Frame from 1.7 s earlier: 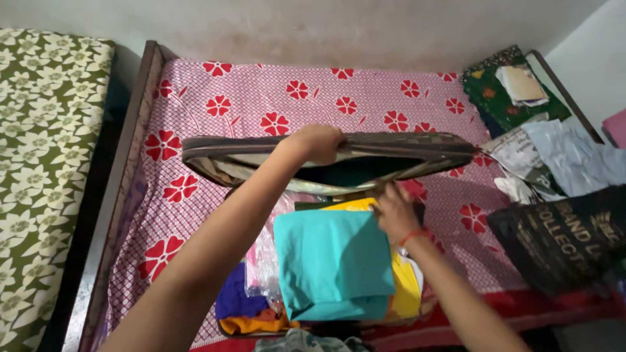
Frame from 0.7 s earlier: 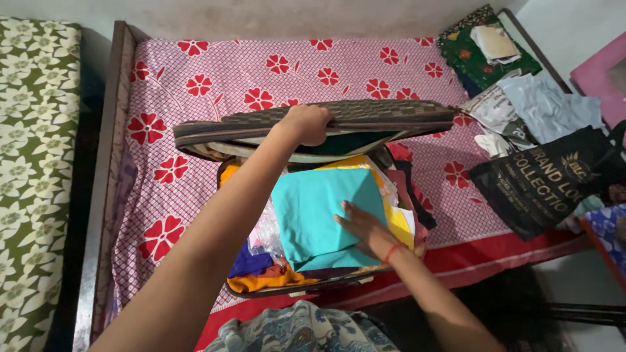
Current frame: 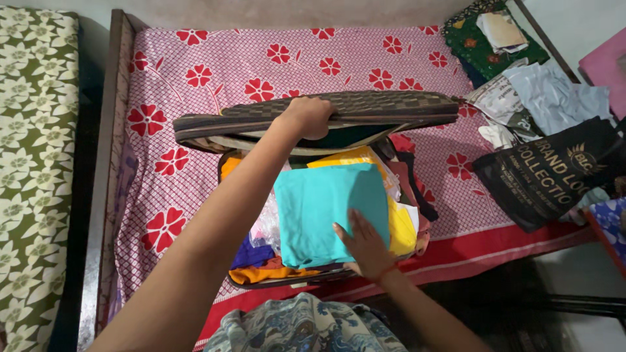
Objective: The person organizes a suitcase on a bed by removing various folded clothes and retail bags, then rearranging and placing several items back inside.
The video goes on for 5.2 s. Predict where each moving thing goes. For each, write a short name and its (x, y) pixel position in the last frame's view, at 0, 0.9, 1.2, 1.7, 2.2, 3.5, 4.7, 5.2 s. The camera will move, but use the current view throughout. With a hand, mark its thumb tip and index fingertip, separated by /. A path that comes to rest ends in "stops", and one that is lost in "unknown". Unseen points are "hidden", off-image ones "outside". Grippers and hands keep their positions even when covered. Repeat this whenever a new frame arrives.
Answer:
brown checkered suitcase lid: (317, 118) (316, 118) (313, 118) (314, 118) (316, 117) (320, 96) (325, 104) (323, 108)
folded turquoise cloth: (331, 213) (331, 205) (327, 180) (353, 185) (348, 190) (331, 103) hidden (306, 136)
left hand: (321, 123)/(330, 117) (322, 123)/(327, 120) (322, 123)/(328, 118) (321, 122)/(328, 117) (322, 120)/(329, 115) (321, 85)/(333, 80) (332, 109)/(335, 108) (327, 111)/(333, 109)
right hand: (347, 266)/(337, 224) (354, 230)/(338, 208) (369, 190)/(348, 180) (377, 207)/(364, 190) (369, 211)/(350, 195) (359, 102)/(353, 94) (282, 146)/(283, 122) (327, 160)/(327, 150)

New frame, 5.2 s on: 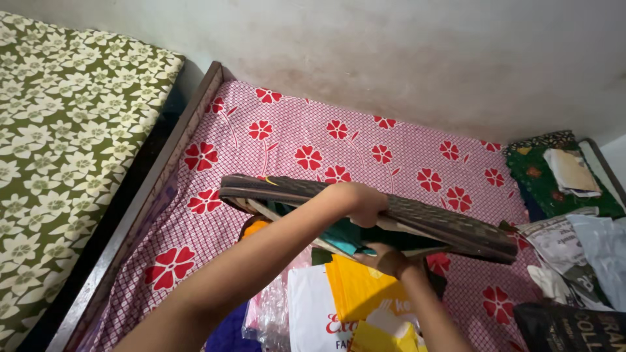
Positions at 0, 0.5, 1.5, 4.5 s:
brown checkered suitcase lid: (366, 214) (368, 210) (378, 198) (364, 210)
left hand: (369, 219)/(375, 217) (375, 215)/(378, 212) (376, 210)/(377, 207) (366, 209)/(365, 189)
right hand: (355, 257)/(358, 244) (330, 206)/(335, 194) (327, 223)/(332, 212) unknown

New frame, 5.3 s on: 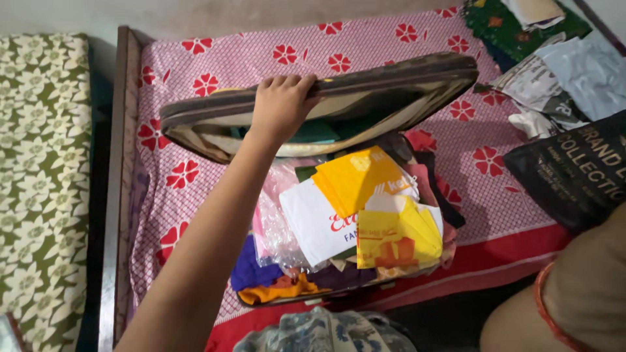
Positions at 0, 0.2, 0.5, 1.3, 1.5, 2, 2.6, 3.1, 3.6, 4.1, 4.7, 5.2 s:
brown checkered suitcase lid: (321, 103) (316, 103) (310, 106) (308, 107) (307, 107) (306, 112) (310, 108) (310, 107) stops
yellow bag with red gift print: (398, 235) (398, 235) (398, 235) (393, 240) (392, 195) (341, 201) (346, 196) (348, 198) (315, 168) (345, 120) (345, 131) (345, 132)
left hand: (320, 98)/(313, 78) (316, 98)/(308, 79) (312, 99)/(305, 83) (312, 104)/(305, 84) (311, 106)/(304, 89) (310, 114)/(304, 93) (312, 111)/(305, 91) (312, 110)/(304, 91) stops

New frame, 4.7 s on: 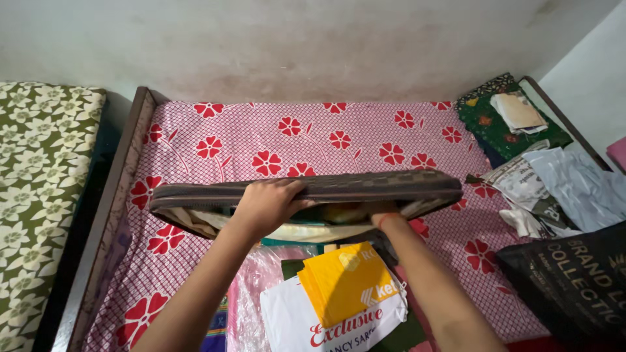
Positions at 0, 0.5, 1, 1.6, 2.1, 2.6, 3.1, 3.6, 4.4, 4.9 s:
brown checkered suitcase lid: (309, 198) (310, 197) (309, 196) (307, 197) (308, 200) (310, 201) (310, 201) (308, 203) (310, 210) (307, 210)
golden-yellow bag with white lettering: (347, 283) (347, 283) (347, 283) (347, 283) (347, 283) (347, 283) (347, 283) (347, 283) (347, 277) (349, 296)
left hand: (311, 202)/(302, 184) (312, 202)/(303, 185) (312, 204)/(304, 184) (310, 202)/(304, 185) (310, 205)/(306, 186) (307, 207)/(300, 187) (308, 208)/(298, 189) (310, 212)/(299, 194) (317, 220)/(304, 199) (303, 221)/(301, 197)
right hand: (361, 189)/(363, 176) (366, 183)/(371, 170) (370, 185)/(374, 172) (378, 209)/(371, 186) (373, 207)/(368, 186) (359, 185)/(368, 175) (363, 181)/(371, 169) (366, 212)/(369, 195) (359, 287)/(364, 258) (381, 284)/(365, 270)

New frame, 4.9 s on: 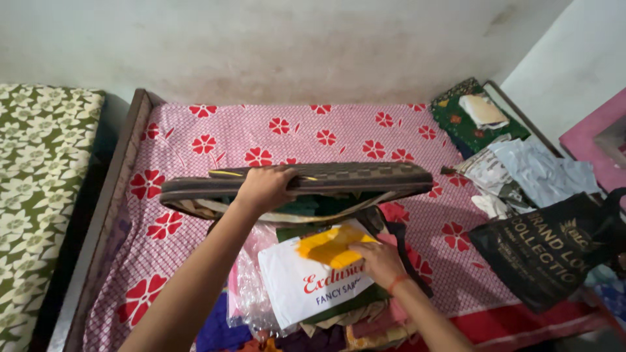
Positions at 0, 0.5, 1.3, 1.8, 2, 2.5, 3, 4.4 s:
golden-yellow bag with white lettering: (335, 246) (304, 219) hidden hidden hidden hidden hidden hidden
left hand: (294, 195)/(292, 176) (285, 181)/(294, 176) (289, 190)/(291, 187) (290, 191)/(292, 187) (288, 193)/(292, 189) (293, 193)/(297, 190) (292, 195)/(302, 190) (297, 196)/(302, 181)
right hand: (365, 256)/(351, 245) (342, 223)/(327, 210) (258, 195)/(253, 195) (270, 212)/(265, 206) (289, 230)/(287, 221) (321, 277)/(320, 252) (338, 300)/(339, 262) (350, 263)/(334, 253)

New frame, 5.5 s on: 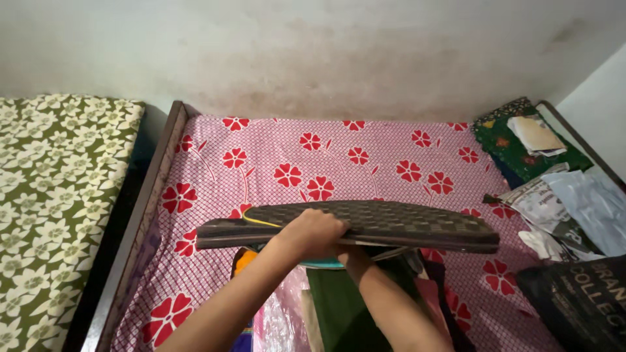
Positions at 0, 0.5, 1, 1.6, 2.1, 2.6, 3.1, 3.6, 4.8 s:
folded dark green cloth with label: (352, 311) (352, 311) (352, 311) (352, 311) (352, 311) (352, 311) (352, 311) (352, 311) (372, 306)
left hand: (340, 250)/(335, 234) (337, 247)/(333, 235) (330, 240)/(335, 234) (326, 240)/(326, 233) (334, 237)/(340, 224) (328, 237)/(340, 225) (331, 241)/(340, 230) (340, 240)/(341, 226) (332, 240)/(340, 226)
right hand: (323, 235)/(319, 224) (320, 236)/(319, 232) (318, 237)/(313, 233) (329, 258)/(326, 235) (373, 326)/(377, 291) outside/(383, 312) outside/(381, 317) (392, 349)/(408, 312) (390, 332)/(374, 310)

